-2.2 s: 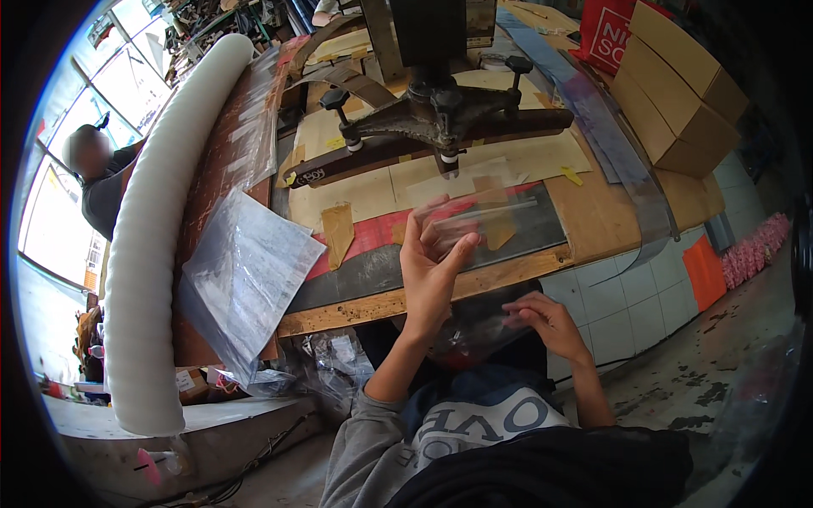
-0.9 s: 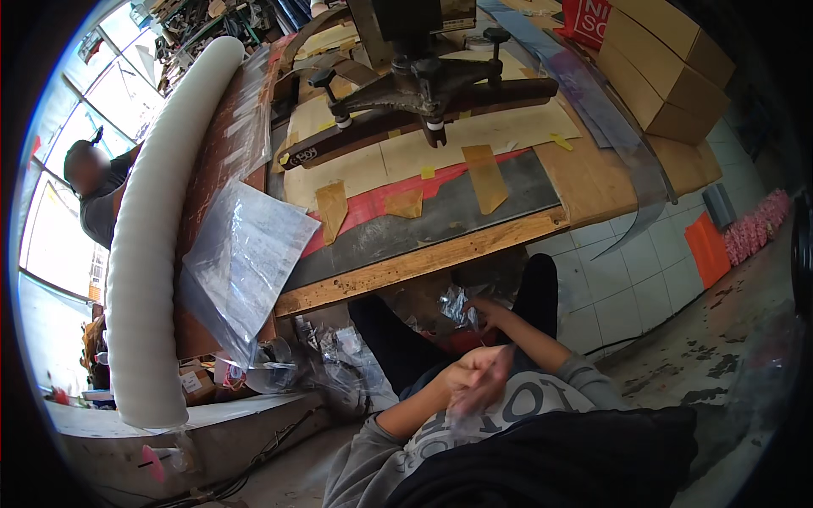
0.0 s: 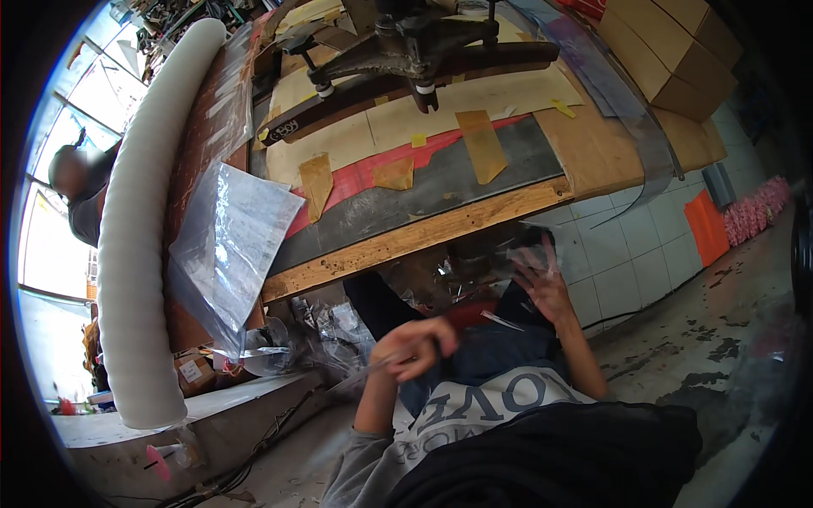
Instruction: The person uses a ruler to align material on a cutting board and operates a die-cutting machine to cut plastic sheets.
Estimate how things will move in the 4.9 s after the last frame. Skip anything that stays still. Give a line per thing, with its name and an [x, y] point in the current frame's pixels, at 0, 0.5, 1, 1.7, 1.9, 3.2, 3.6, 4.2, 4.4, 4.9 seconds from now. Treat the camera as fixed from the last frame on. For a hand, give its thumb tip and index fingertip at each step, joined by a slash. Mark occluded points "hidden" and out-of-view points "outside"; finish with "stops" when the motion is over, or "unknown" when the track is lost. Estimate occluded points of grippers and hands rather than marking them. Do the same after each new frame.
clear plastic sheet: [514, 260] [508, 304] [277, 427] hidden hidden hidden hidden hidden hidden hidden
clear plastic sheet: hidden hidden [479, 260] [449, 311] [476, 285] [481, 196] [462, 178] [459, 185] [455, 183] [465, 202]
left hand: [384, 340]/[441, 350] [478, 338]/[481, 347] [248, 422]/[266, 415] [437, 373]/[446, 365] [500, 367]/[508, 359] [357, 317]/[355, 304] [456, 337]/[472, 325] [484, 383]/[493, 382] [483, 413]/[511, 402] [459, 412]/[471, 413]
right hand: [531, 292]/[541, 238] [551, 278]/[530, 251] [483, 261]/[480, 261] [507, 282]/[462, 325] [577, 275]/[496, 278] [512, 212]/[490, 179] [508, 179]/[488, 156] [483, 167]/[462, 151] [478, 166]/[457, 151] [487, 176]/[479, 164]

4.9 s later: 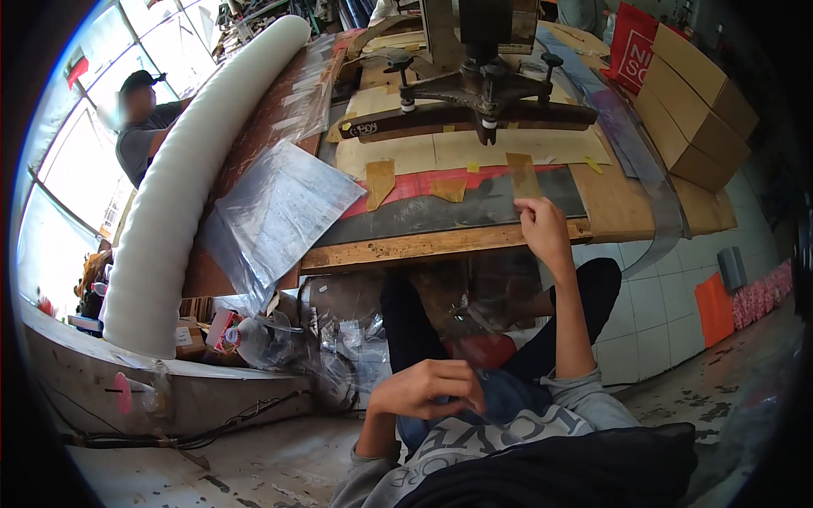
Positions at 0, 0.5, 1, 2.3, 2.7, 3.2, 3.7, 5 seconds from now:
clear plastic sheet: [498, 229] [492, 218] [484, 218] [482, 214] [481, 215] [486, 213] [488, 214] [481, 210]
left hand: [462, 410]/[474, 409] [468, 371]/[470, 365] [464, 255]/[466, 245] [460, 251]/[469, 235] [465, 254]/[474, 244] [475, 254]/[476, 247] [466, 254]/[465, 249] [454, 247]/[458, 238]
right hand: [520, 209]/[516, 199] [505, 183]/[498, 184] [499, 175]/[492, 174] [491, 195]/[501, 175] [501, 201]/[502, 177] [504, 205]/[507, 179] [501, 207]/[506, 181] [480, 187]/[494, 164]

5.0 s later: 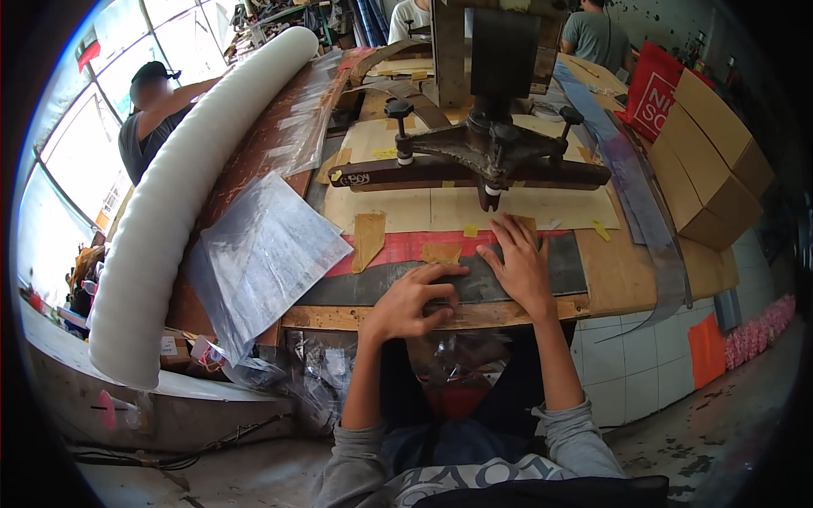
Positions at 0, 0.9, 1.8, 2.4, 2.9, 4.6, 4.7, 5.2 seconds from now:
left hand: [444, 317]/[448, 307] [445, 315]/[448, 306] [448, 312]/[447, 302] [446, 317]/[446, 307] [452, 316]/[450, 307] [444, 288]/[440, 281] [441, 288]/[437, 281] [442, 296]/[440, 289]
right hand: [478, 250]/[497, 223] [480, 252]/[497, 228] [483, 250]/[497, 226] [481, 256]/[495, 231] [488, 256]/[499, 230] [497, 301]/[513, 267] [496, 298]/[512, 267] [507, 297]/[517, 272]

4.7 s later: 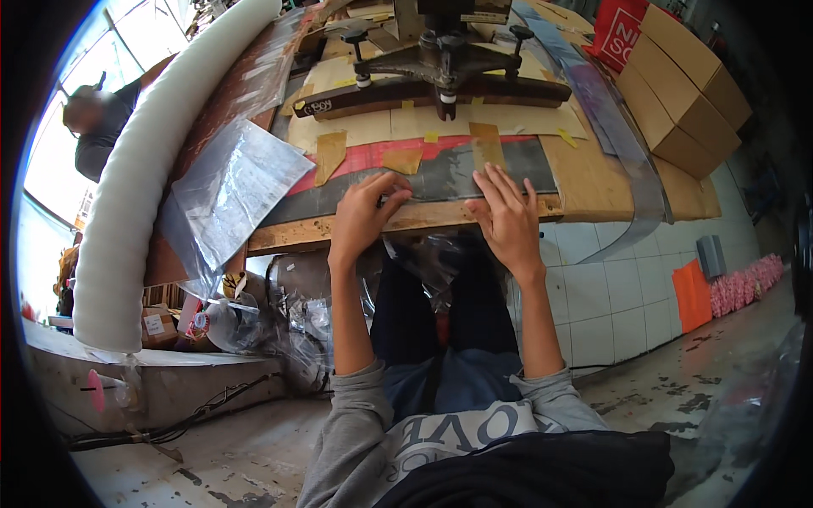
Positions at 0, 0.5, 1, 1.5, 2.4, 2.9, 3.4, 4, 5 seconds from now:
left hand: [409, 194]/[405, 188] [412, 202]/[408, 195] [417, 201]/[409, 194] [414, 203]/[403, 198] [415, 202]/[404, 200] [415, 202]/[404, 199] [415, 200]/[404, 195] [403, 193]/[392, 186] [396, 224]/[399, 224]
right hand: [466, 202]/[481, 173] [478, 201]/[487, 178] [482, 198]/[486, 177] [485, 200]/[486, 179] [487, 201]/[488, 180] [487, 200]/[488, 180] [488, 201]/[489, 179] [476, 213]/[484, 190] [483, 204]/[484, 190]

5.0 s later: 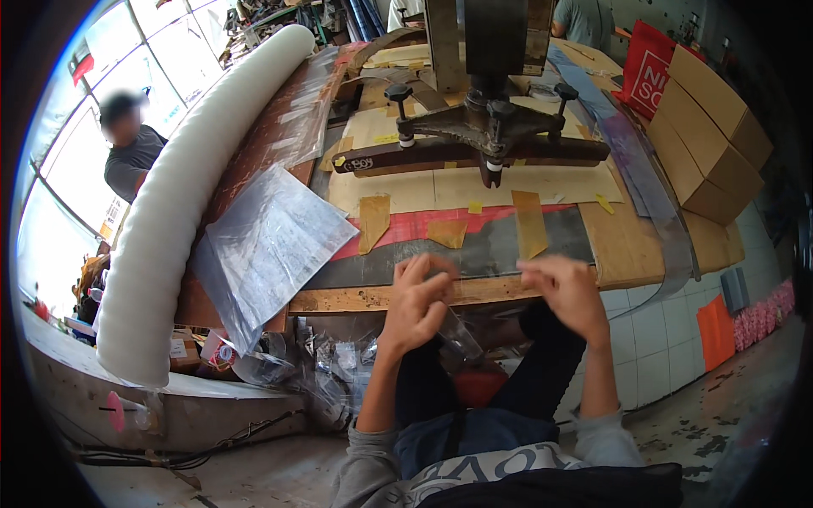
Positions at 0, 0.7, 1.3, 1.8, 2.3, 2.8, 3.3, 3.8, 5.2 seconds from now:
clear plastic sheet: [489, 260] [499, 256] [501, 254] [495, 258] [494, 257] [495, 241] [499, 247] stops
left hand: [436, 296]/[438, 296] [468, 311]/[469, 306] [470, 310]/[468, 308] [466, 314]/[466, 310] [476, 283]/[473, 279] [472, 241]/[465, 231] [480, 236]/[473, 224] [488, 233]/[479, 224] [494, 251]/[486, 233]
right hand: [520, 277]/[520, 260] [516, 238]/[513, 214] [516, 238]/[513, 218] [515, 252]/[508, 235] [505, 242]/[501, 219] [496, 198]/[491, 192] [507, 196]/[503, 189] [515, 195]/[507, 185] [523, 202]/[524, 190]

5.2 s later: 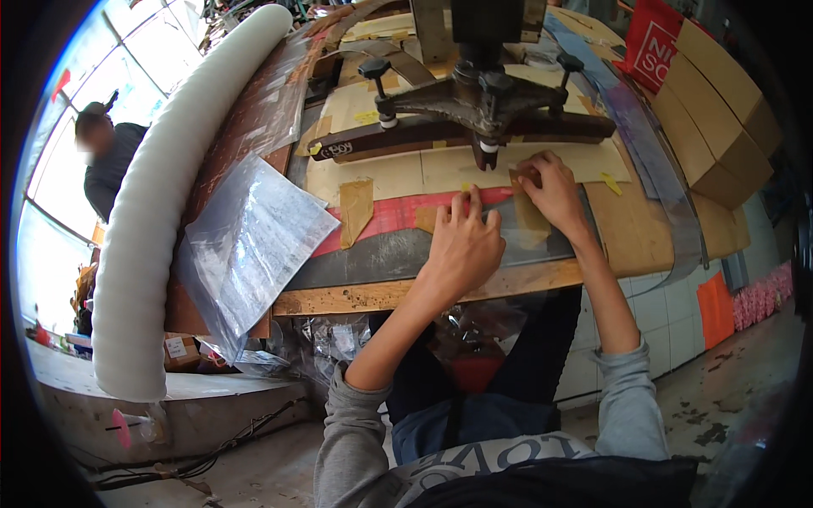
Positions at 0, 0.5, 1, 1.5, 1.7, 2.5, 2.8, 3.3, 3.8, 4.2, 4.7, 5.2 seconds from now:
clear plastic sheet: [502, 231] [506, 230] [506, 236] [507, 236] [504, 236] [482, 229] [483, 232] [485, 236] [489, 232] stops
left hand: [492, 237]/[483, 216] [494, 228]/[488, 213] [492, 230]/[488, 214] [491, 231]/[486, 214] [484, 226]/[480, 212] [465, 195]/[462, 181] [468, 197]/[463, 180] [467, 194]/[460, 181] [465, 200]/[459, 190] [464, 209]/[461, 194] [462, 206]/[458, 189] [462, 204]/[458, 184]
right hand: [523, 180]/[524, 167] [524, 176]/[523, 168] [526, 179]/[526, 166] [535, 184]/[524, 169] [533, 186]/[523, 175] [504, 180]/[510, 156] [506, 180]/[514, 155] [508, 179]/[512, 156] [504, 194]/[511, 174] [507, 189]/[512, 168] [510, 185]/[509, 161] [510, 182]/[508, 159]

